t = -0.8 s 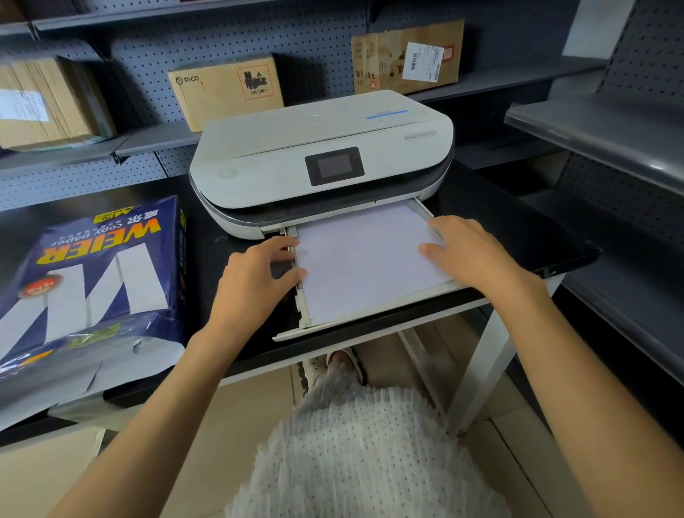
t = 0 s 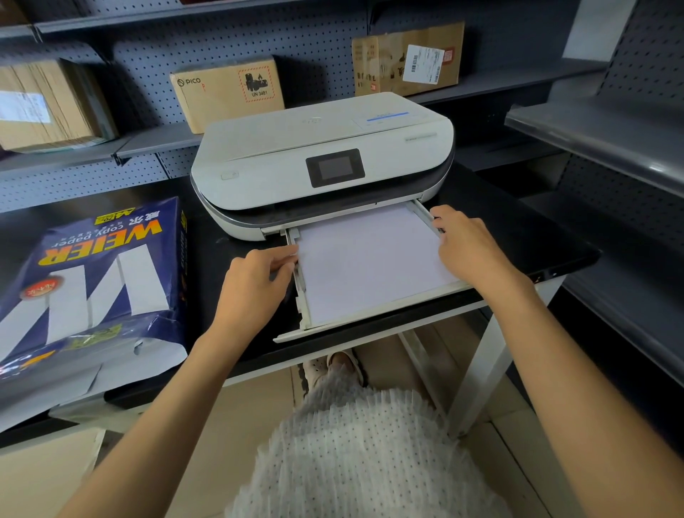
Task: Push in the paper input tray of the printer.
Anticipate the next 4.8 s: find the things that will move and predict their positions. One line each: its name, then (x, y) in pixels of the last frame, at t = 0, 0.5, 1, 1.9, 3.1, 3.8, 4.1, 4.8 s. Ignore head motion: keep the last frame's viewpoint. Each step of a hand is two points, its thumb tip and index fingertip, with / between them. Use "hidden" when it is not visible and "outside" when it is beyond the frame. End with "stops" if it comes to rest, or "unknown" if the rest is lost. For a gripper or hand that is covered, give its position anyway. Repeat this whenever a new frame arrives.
white printer paper tray: (376, 277) (376, 277) (378, 276) (375, 266) (362, 238) (347, 228) (341, 225) (335, 221)
white paper sheets: (370, 261) (369, 260) (370, 262) (366, 253) (351, 228) (337, 223) (331, 222) hidden
left hand: (288, 261)/(293, 243) (287, 267)/(302, 252) (337, 312)/(343, 302) (332, 310)/(339, 302) (310, 257)/(318, 255) (301, 243)/(319, 231) (298, 235)/(316, 225) (291, 232)/(306, 216)
right hand: (452, 239)/(434, 219) (414, 251)/(409, 229) (374, 321)/(372, 293) (374, 303)/(375, 299) (356, 250)/(354, 253) (356, 231)/(348, 230) (352, 228)/(344, 220) (348, 221)/(345, 206)

